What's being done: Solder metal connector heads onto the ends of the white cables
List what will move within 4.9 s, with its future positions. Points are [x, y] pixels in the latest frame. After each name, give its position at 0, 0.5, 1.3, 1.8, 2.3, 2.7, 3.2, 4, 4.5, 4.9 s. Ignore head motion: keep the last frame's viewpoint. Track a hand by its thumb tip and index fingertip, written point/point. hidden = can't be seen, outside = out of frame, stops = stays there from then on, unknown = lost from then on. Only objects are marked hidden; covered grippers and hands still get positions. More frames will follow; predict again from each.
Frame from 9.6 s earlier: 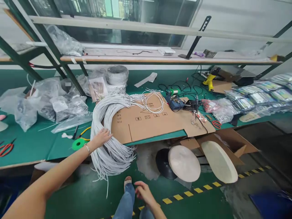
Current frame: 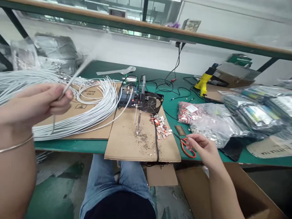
white cable: hidden [79, 172] [82, 168] [83, 164] [87, 160] [86, 155] [89, 152] [109, 152] [114, 142] [114, 142]
metal connector head: [186, 138] [148, 159] hidden hidden hidden hidden hidden [140, 127] stops
right hand: [186, 138]/[184, 140] [147, 169]/[145, 165] [146, 159]/[148, 170] [131, 171]/[132, 174] [136, 164]/[135, 170] [134, 169]/[134, 170] [130, 164]/[131, 165] [139, 125]/[140, 129] [138, 127]/[140, 129] [139, 128]/[139, 129]

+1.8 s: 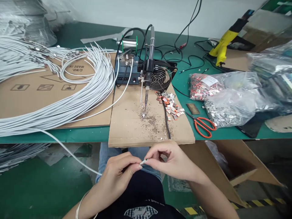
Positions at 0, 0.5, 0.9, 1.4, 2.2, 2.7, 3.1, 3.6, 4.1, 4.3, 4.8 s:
white cable: [80, 162] [84, 157] [82, 151] [84, 148] [112, 143] [116, 131] [117, 131] [118, 128] [117, 130] [117, 130] [117, 133]
left hand: [138, 164]/[143, 169] [145, 158]/[143, 165] [139, 157]/[140, 167] [141, 156]/[136, 166] [141, 112]/[141, 115] [144, 111]/[143, 115] [144, 111]/[144, 115] [144, 110]/[143, 114] [144, 112]/[143, 114] stops
right hand: [142, 164]/[143, 166] [147, 156]/[147, 162] [145, 160]/[145, 161] [140, 155]/[141, 156] [145, 107]/[146, 112] [144, 110]/[146, 111] stops

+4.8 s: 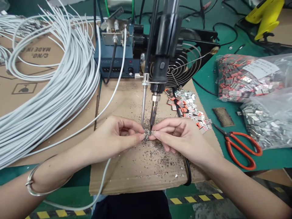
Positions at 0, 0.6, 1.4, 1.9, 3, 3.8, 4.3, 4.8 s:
left hand: [145, 137]/[145, 138] [146, 138]/[145, 138] [145, 140]/[143, 143] stops
right hand: [150, 136]/[151, 135] [150, 137]/[152, 135] [150, 139]/[151, 137] [151, 136]/[152, 135] [150, 143]/[152, 137] [151, 138]/[152, 136] [151, 141]/[152, 137] [148, 145]/[151, 138]

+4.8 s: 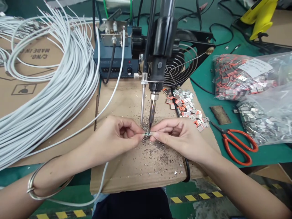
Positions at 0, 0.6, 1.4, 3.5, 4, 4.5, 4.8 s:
white cable: [93, 200] [92, 200] [93, 200] hidden outside stops
white cable: [82, 128] [82, 128] [82, 128] [82, 128] [63, 164] hidden outside
metal connector head: hidden hidden hidden hidden [188, 99] [212, 109] [170, 197]
right hand: [148, 143]/[151, 136] [150, 141]/[151, 135] [149, 144]/[150, 135] [201, 102]/[192, 101] [188, 100]/[187, 99] [213, 115]/[210, 118] [169, 211]/[164, 195]

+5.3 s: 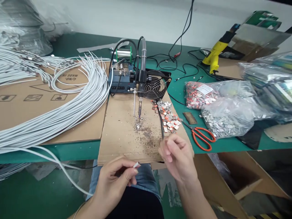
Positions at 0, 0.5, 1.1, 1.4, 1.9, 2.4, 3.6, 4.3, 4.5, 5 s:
white cable: [71, 179] [70, 180] [72, 179] [71, 181] [75, 176] [74, 171] [94, 172] [112, 151] [112, 151] [113, 147]
left hand: [137, 166]/[140, 168] [134, 169]/[143, 169] [138, 164]/[138, 167] [138, 169]/[136, 177] [141, 170]/[135, 182] [136, 164]/[138, 164] [136, 123]/[135, 128] stops
right hand: [155, 149]/[156, 154] [140, 167]/[141, 169] [136, 161]/[141, 167] [135, 170]/[134, 169] [135, 168]/[141, 175] [135, 164]/[137, 159] [139, 130]/[142, 128] [139, 124]/[141, 123] [140, 121]/[141, 122] [140, 121]/[141, 122]

